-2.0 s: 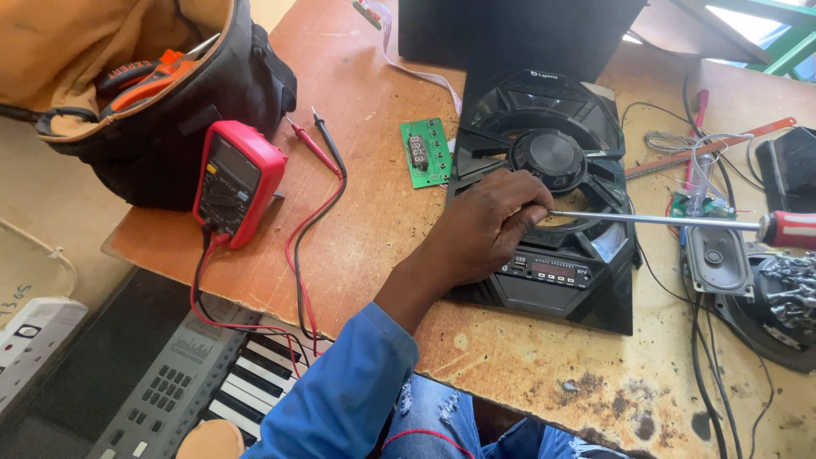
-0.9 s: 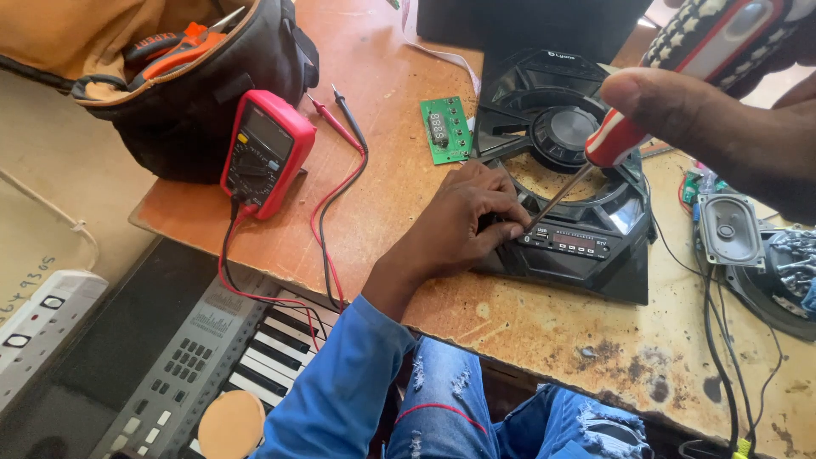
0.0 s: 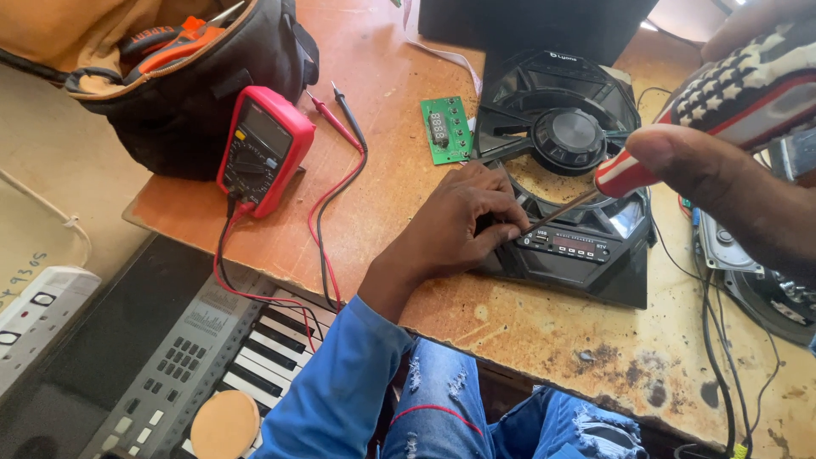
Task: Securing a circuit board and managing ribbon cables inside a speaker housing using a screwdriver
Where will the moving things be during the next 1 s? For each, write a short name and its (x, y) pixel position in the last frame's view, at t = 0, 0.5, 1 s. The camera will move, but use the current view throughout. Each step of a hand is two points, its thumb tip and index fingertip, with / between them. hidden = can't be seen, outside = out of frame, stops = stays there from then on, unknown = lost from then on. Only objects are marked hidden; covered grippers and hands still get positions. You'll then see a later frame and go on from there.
screwdriver with stars-and-stripes handle: (631, 170) (627, 169) (655, 167)
right hand: (640, 139)/(639, 139) (647, 151)/(632, 135) (681, 185)/(705, 80)

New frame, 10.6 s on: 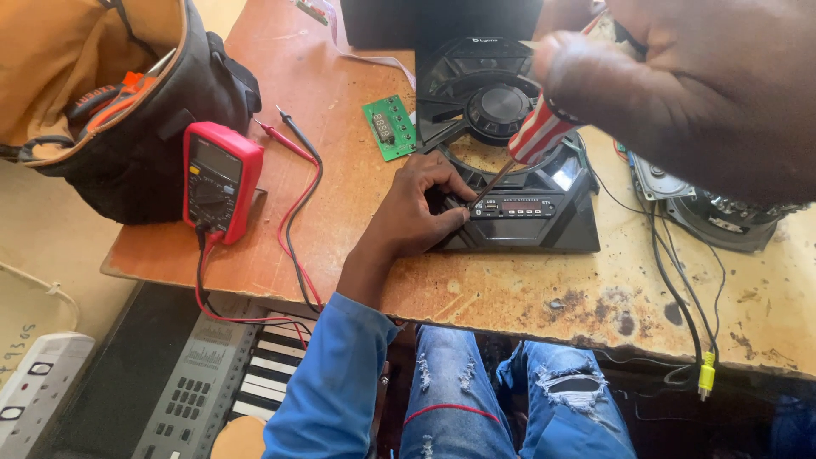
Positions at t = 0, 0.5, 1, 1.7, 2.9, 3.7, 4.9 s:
screwdriver with stars-and-stripes handle: (537, 135) (515, 139) (526, 137) (528, 142) (571, 138) (636, 121) (603, 151)
left hand: (464, 215)/(469, 203) (462, 216)/(465, 204) (462, 218)/(466, 205) (463, 217)/(467, 205) (465, 217)/(472, 204) (537, 211)/(549, 193) (492, 254)/(477, 203)
right hand: (555, 63)/(602, 96) (527, 83)/(561, 80) (564, 89)/(575, 54) (537, 63)/(572, 64) (578, 137)/(588, 103) (631, 136)/(666, 127) (570, 190)/(584, 185)

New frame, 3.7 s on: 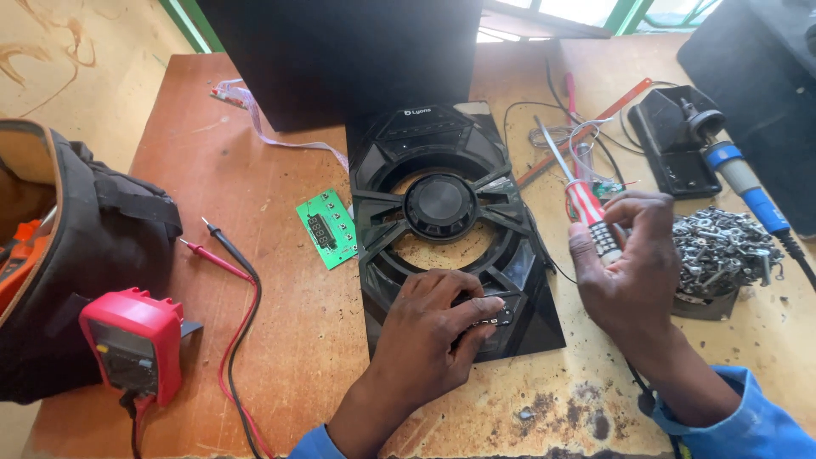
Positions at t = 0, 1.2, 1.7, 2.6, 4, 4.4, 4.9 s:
screwdriver with stars-and-stripes handle: (583, 201) (554, 217) stops
black speaker front panel: (446, 229) (446, 229) (446, 229) (454, 238) (525, 122) (504, 142) (237, 124)
left hand: (491, 326)/(501, 305) (450, 377)/(425, 325) (453, 385)/(443, 356) (498, 395)/(481, 282) (428, 275)/(371, 203) (611, 429)/(309, 149) (255, 253)/(185, 135)
right hand: (578, 225)/(613, 218) (523, 294)/(537, 286) (518, 306)/(525, 298) (575, 268)/(586, 250) (673, 201)/(635, 217) (568, 318)/(582, 313) outside/(386, 390)

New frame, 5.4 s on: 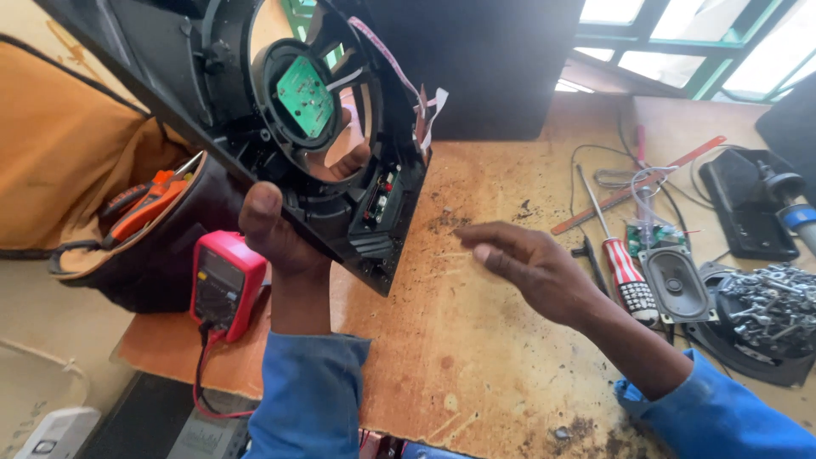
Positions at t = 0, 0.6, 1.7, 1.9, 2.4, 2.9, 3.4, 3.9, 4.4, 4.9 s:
black speaker front panel: (287, 108) (259, 106) (307, 122) (312, 121) (332, 127) (360, 128) (382, 160) (399, 237) (396, 276) (412, 294)
green and brown display circuit board with ribbon cable: (422, 125) (422, 125) (422, 125) (422, 125) (422, 125) (501, 153) (533, 101) (537, 130) (481, 148) (437, 185)
left hand: (268, 188)/(282, 98) (217, 185)/(215, 98) (252, 177)/(300, 109) (246, 174)/(280, 103) (218, 167)/(301, 100) (252, 165)/(339, 113) (281, 178)/(356, 164) (301, 243)/(365, 241) (264, 275)/(380, 246) (307, 283)/(391, 272)
right hand: (473, 256)/(451, 242) (431, 217)/(412, 214) (508, 299)/(498, 281) (504, 244)/(504, 217) (519, 212)/(526, 155) (478, 188)/(500, 109) (523, 120)/(519, 112) (527, 136)/(528, 125) (514, 156)/(488, 147) (462, 182)/(434, 166)

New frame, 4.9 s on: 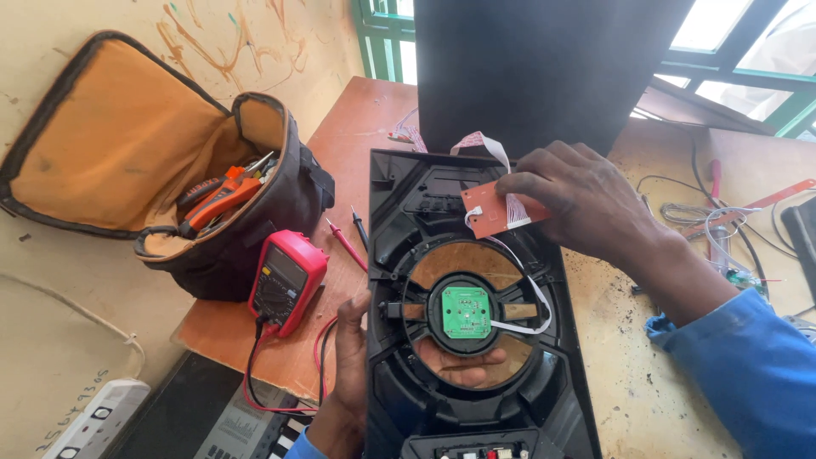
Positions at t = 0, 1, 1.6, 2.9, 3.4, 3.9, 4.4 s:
black speaker front panel: (469, 312) (505, 318) (507, 313) (500, 305) stops
green and brown display circuit board with ribbon cable: (505, 205) (523, 207) (521, 186) (507, 211) (505, 212) (490, 211) (488, 203)
left hand: (372, 291)/(454, 289) (431, 308)/(445, 285) (423, 303)/(443, 292) (486, 196)/(478, 208) (483, 214)/(474, 198) (469, 213)/(447, 210) (466, 202)/(444, 204)
right hand: (527, 204)/(502, 186) (492, 221)/(547, 220) (534, 216)/(523, 178) (538, 222)/(522, 215) (533, 224)/(527, 214) (645, 158)/(619, 152) (740, 351)/(738, 277)

